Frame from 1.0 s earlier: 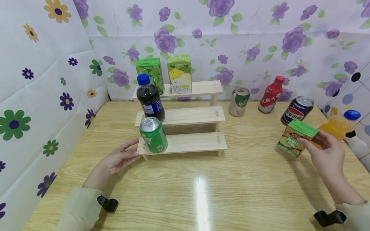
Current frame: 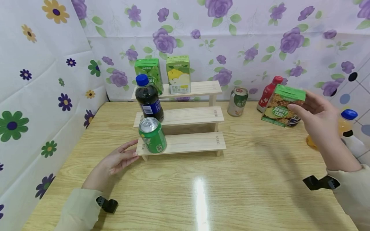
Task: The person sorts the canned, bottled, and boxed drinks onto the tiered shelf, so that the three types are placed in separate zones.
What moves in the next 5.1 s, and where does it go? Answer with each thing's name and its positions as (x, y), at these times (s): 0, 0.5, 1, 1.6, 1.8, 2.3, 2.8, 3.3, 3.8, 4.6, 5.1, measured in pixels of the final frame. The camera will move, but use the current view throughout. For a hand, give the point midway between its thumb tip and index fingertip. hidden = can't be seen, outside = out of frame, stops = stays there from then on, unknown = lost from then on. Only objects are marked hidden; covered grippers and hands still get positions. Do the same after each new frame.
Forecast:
pineapple juice carton: (283, 106) (268, 92) (251, 79) (230, 71) (222, 71) (206, 74) stops
right hand: (290, 98) (274, 84) (257, 69) (231, 62) (222, 61) (208, 64) (207, 63) (209, 64) (216, 66) (257, 71) (282, 89)

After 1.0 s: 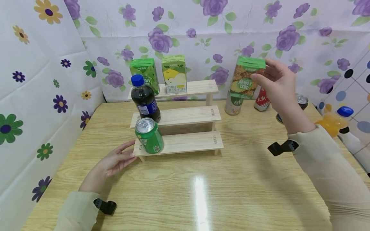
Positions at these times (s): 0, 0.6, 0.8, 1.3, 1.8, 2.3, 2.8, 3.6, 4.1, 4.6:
pineapple juice carton: (247, 78) (226, 70) (218, 70) (202, 73) stops
right hand: (253, 68) (226, 61) (218, 61) (204, 63) (203, 62) (205, 63) (212, 65) (253, 69) (278, 87) (302, 98)

